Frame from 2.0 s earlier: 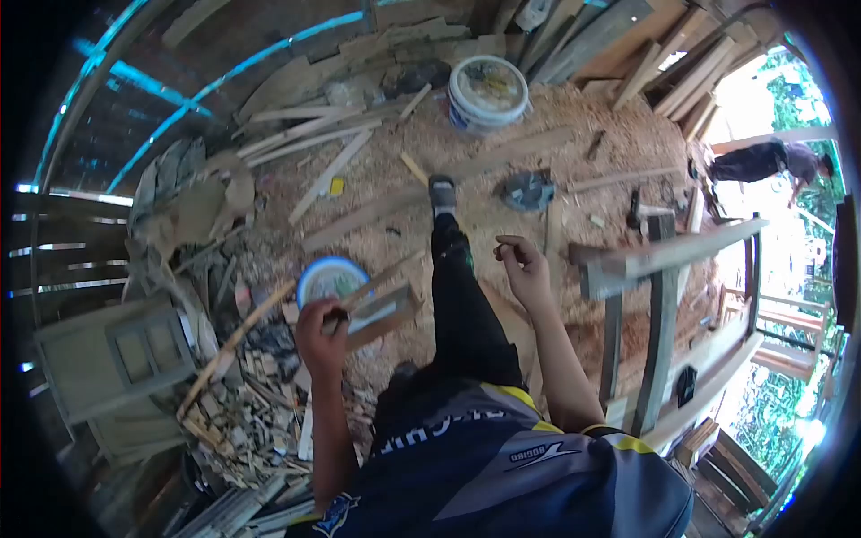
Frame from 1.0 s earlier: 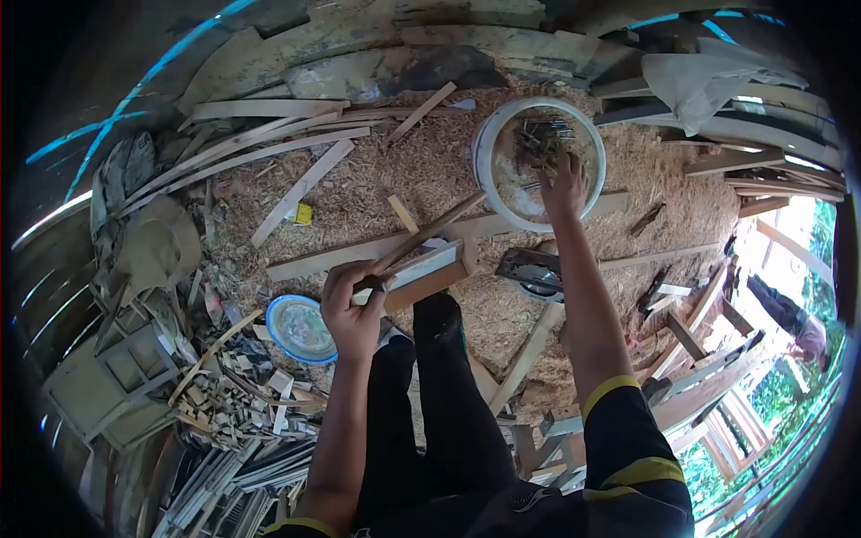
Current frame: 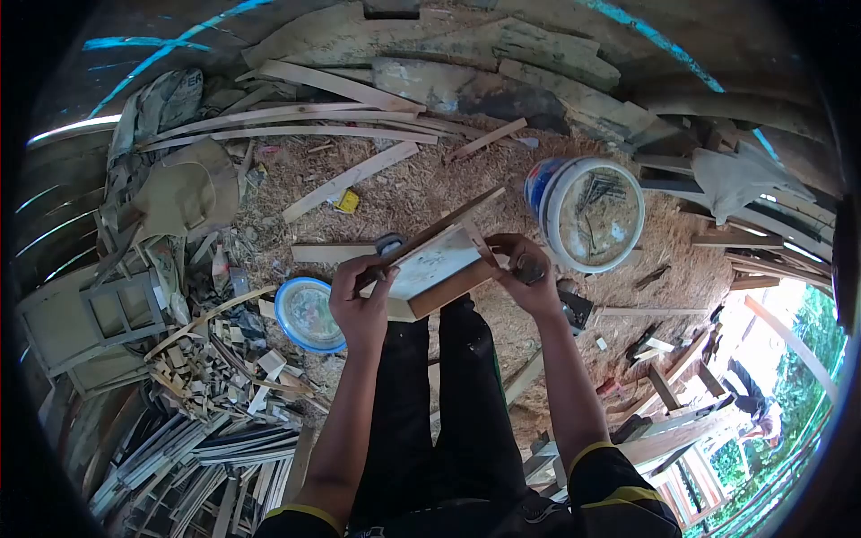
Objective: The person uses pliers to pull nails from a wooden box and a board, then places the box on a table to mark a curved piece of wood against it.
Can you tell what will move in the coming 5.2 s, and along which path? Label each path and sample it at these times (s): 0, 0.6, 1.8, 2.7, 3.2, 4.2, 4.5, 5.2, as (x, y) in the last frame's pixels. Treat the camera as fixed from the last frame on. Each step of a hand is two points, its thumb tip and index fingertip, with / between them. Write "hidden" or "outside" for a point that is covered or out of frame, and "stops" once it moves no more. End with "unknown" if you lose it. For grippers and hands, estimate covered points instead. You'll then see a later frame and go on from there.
open wooden box with white panel: (440, 272) (322, 252) (335, 185) (325, 180) (329, 192) (425, 238) (498, 260) (611, 282)
wooden-handled hammer: (433, 231) (341, 212) (343, 180) (332, 177) (337, 190) (433, 217) (493, 221) (612, 188)
yellow-handled pliers: (527, 268) (374, 215) (285, 91) (234, 95) (245, 105) (505, 239) (556, 266) (642, 311)
long pale wooden plank: (343, 86) (343, 86) (338, 83) (322, 75) (337, 77) (408, 120) stops
left hand: (394, 272)/(379, 261) (284, 265)/(272, 261) (312, 203)/(303, 204) (303, 200)/(297, 202) (310, 206)/(303, 207) (397, 250)/(388, 237) (459, 251)/(451, 232) (587, 190)/(578, 198)
right hand: (491, 271)/(509, 262) (395, 220)/(405, 217) (375, 102)/(377, 89) (375, 91)/(377, 77) (381, 92)/(384, 83) (499, 253)/(503, 235) (536, 282)/(543, 247) (633, 310)/(644, 305)

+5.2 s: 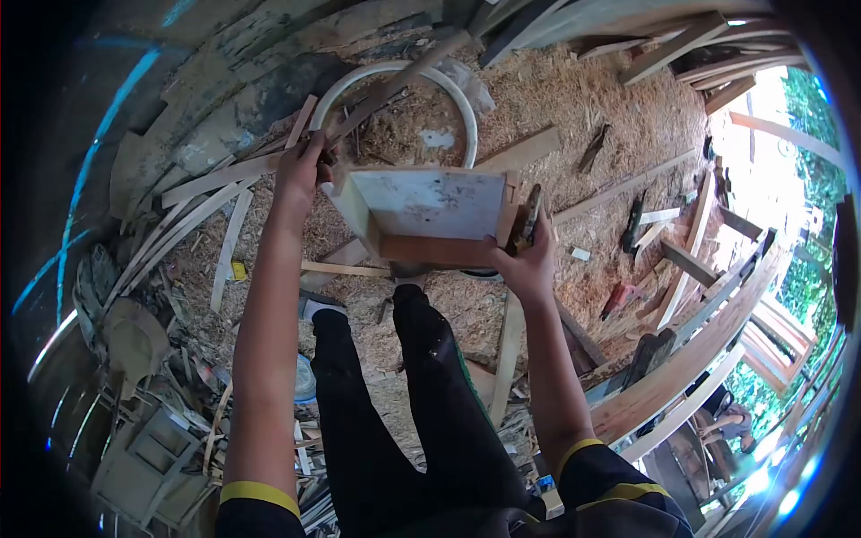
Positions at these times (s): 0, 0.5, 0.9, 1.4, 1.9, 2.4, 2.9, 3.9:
open wooden box with white panel: (428, 215) (365, 174) (408, 151) (418, 137) (421, 150) stops
wooden-handled hammer: (390, 91) (434, 98) stops
yellow-handled pliers: (527, 221) (447, 162) (462, 163) (508, 205) (500, 201) (466, 205) (463, 195) (477, 188)
left hand: (320, 131)/(331, 144) (267, 128)/(278, 106) (384, 150)/(379, 134) (407, 135)/(399, 124) (426, 153)/(411, 132) (416, 149)/(406, 139) stops
right hand: (486, 238)/(509, 217) (421, 187)/(439, 152) (437, 183)/(464, 145) (499, 228)/(494, 200) (505, 252)/(484, 207) (474, 244)/(450, 203) (464, 208)/(441, 216) (467, 200)/(477, 228)

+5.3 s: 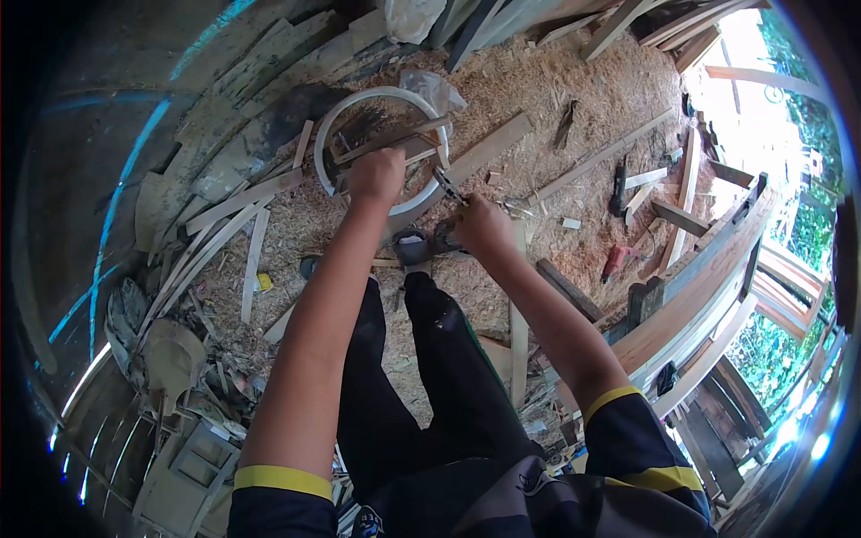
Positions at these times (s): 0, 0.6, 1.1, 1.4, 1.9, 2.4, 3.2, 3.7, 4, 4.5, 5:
open wooden box with white panel: (417, 153) (414, 166) (374, 140) (393, 139) (389, 211) (309, 260) (315, 246) (484, 254) (619, 295) (704, 266) (707, 156)
wooden-handled hammer: (391, 140) (391, 140) (391, 140) (391, 140) (391, 140) (391, 140) (426, 181) (569, 246) (684, 290) (731, 269) (725, 148)
yellow-handled pliers: (453, 192) (451, 216) (483, 295) (484, 231) (471, 210) (362, 153) (439, 230) (550, 304) (643, 349) (693, 330) (710, 186)
left hand: (395, 161)/(394, 163) (399, 169)/(397, 169) (378, 123)/(352, 129) (388, 148)/(376, 148) (386, 209)/(381, 178) (300, 262)/(291, 246) (304, 261)/(300, 237) (478, 272)/(474, 233) (612, 313)/(612, 276) (721, 251)/(696, 235) (718, 153)/(692, 133)
right hand: (457, 211)/(471, 209) (438, 234)/(447, 245) (466, 329)/(476, 328) (473, 254)/(479, 253) (465, 226)/(472, 224) (348, 171)/(364, 165) (416, 245)/(426, 233) (532, 313)/(538, 305) (639, 349)/(637, 342) (689, 333)/(699, 317) (708, 193)/(711, 185)

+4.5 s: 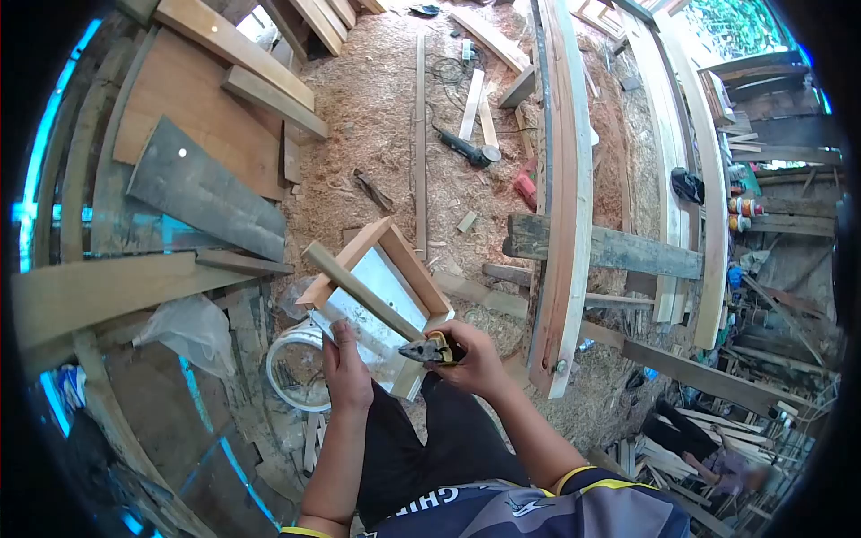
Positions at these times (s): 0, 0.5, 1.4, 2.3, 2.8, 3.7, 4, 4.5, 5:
open wooden box with white panel: (379, 304) (351, 153) (369, 17) outside outside outside outside outside outside
wooden-handled hammer: (369, 299) (331, 144) (346, 3) outside outside outside outside outside outside
yellow-handled pliers: (433, 351) (360, 191) (373, 17) outside outside outside outside outside outside
left hand: (333, 325)/(342, 310) (332, 159)/(326, 168) (361, 21)/(350, 21) outside outside outside outside outside outside
right hand: (426, 362)/(429, 333) (363, 200)/(364, 181) (381, 22)/(378, 10) outside outside outside outside outside outside

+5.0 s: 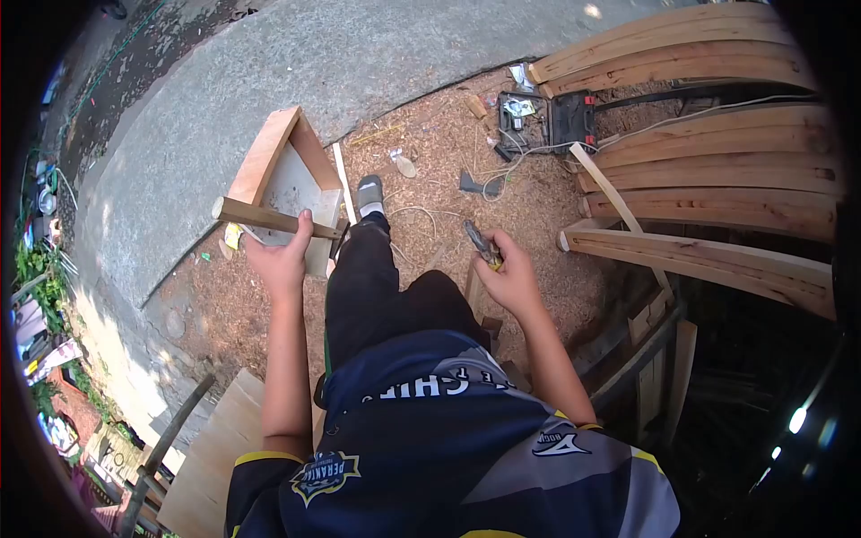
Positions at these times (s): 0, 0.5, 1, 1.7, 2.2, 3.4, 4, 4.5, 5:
open wooden box with white panel: (289, 188) outside outside (537, 15) (524, 16) outside outside (715, 9) (739, 47)
wooden-handled hammer: (281, 222) outside outside (533, 10) (519, 10) outside outside (712, 5) (738, 44)
yellow-handled pliers: (484, 247) (548, 17) outside (510, 76) (510, 70) outside outside (736, 42) (758, 77)
thin curved wooden board: hidden hidden hidden (499, 71) (495, 67) outside outside (733, 33) (754, 68)
left hand: (301, 210)/(271, 201) outside outside (538, 16)/(534, 13) (523, 16)/(519, 14) outside outside (714, 7)/(711, 6) (738, 44)/(736, 44)
right hand: (476, 254)/(482, 240) (537, 14)/(537, 17) outside (507, 70)/(509, 77) (507, 64)/(506, 70) outside outside (734, 40)/(735, 43) (756, 75)/(757, 79)

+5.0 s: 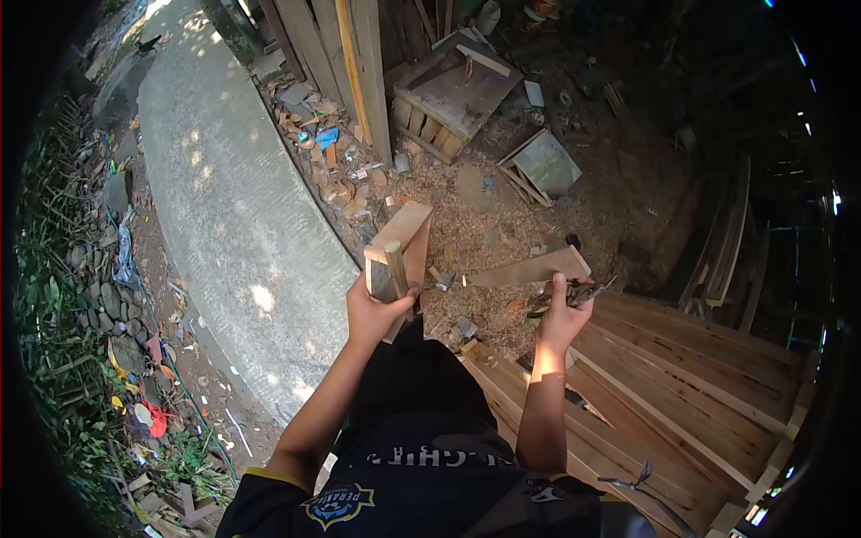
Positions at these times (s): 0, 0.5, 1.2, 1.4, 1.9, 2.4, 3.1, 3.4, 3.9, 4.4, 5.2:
open wooden box with white panel: (401, 253) (406, 108) (493, 50) (499, 44) (504, 43) (510, 41) (534, 40) (530, 32) (484, 43) (467, 59) (457, 70)
wooden-handled hammer: (400, 274) (408, 114) (489, 55) (498, 51) (503, 47) (521, 49) (550, 38) (547, 27) (526, 33) (503, 55) (478, 74)
yellow-handled pliers: (579, 295) (586, 119) (596, 76) (589, 72) (594, 79) (594, 58) (567, 28) (560, 16) (539, 20) (514, 44) (483, 58)
thin curved wooden board: (529, 270) (547, 102) (574, 69) (567, 67) (566, 57) (549, 97) stops
left hand: (413, 292)/(393, 270) (419, 122)/(400, 116) (503, 59)/(487, 54) (510, 53)/(495, 50) (516, 51)/(501, 48) (530, 59)/(505, 46) (550, 52)/(522, 29) (543, 36)/(520, 30) (488, 44)/(477, 46) (471, 62)/(461, 64) (459, 75)/(449, 71)
right hand: (558, 276)/(572, 276) (573, 103)/(578, 104) (592, 66)/(594, 68) (585, 61)/(586, 63) (589, 70)/(592, 71) (582, 52)/(580, 52) (552, 23)/(551, 25) (549, 12)/(547, 14) (530, 17)/(530, 21) (505, 39)/(508, 43) (475, 60)/(480, 62)

